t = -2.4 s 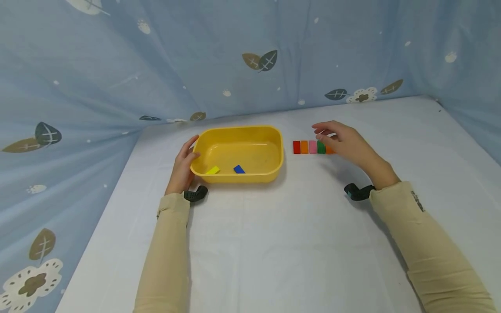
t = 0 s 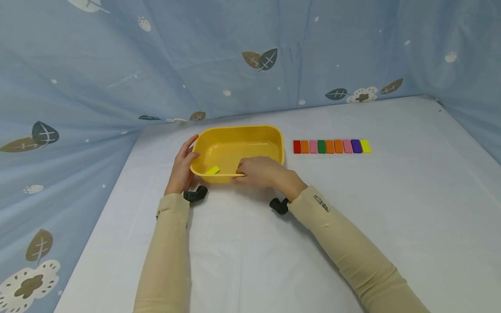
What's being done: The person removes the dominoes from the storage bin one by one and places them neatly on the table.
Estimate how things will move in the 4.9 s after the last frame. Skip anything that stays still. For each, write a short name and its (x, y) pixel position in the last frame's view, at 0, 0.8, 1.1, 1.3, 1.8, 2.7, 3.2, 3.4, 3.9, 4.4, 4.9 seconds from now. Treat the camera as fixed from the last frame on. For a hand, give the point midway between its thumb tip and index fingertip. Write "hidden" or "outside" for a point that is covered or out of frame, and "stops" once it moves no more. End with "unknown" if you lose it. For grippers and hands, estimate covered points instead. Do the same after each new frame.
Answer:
blue domino: hidden (239, 166) (242, 164) (244, 160) (240, 156) (270, 142) (324, 127) (348, 119) (371, 130) (374, 139) (374, 144)
right hand: (234, 183) (233, 169) (234, 168) (234, 165) (235, 157) (267, 139) (323, 120) (347, 113) (372, 124) (376, 133) (376, 138)

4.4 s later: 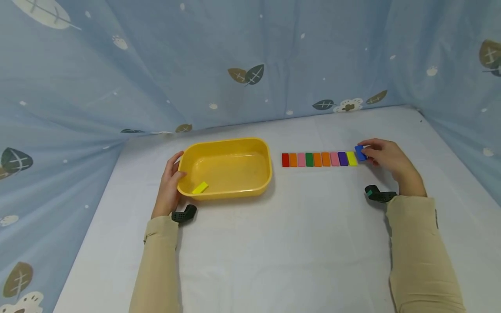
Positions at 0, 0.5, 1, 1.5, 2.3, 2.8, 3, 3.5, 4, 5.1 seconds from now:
right hand: (362, 146) (362, 151) (361, 156) (359, 158) (343, 133) (292, 147) (273, 152) (226, 170) (199, 187) (197, 204)

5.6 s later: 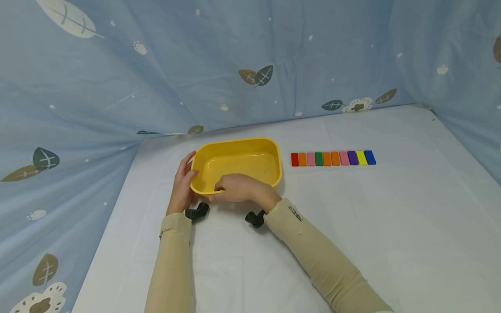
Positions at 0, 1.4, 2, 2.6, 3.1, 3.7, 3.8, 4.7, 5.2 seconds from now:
yellow domino: hidden (225, 174) (261, 163) (303, 148) (353, 137) (375, 143) (376, 145) (383, 156) (381, 156)
right hand: (213, 201) (223, 177) (257, 165) (302, 148) (353, 134) (379, 138) (382, 140) (387, 154) (383, 152)

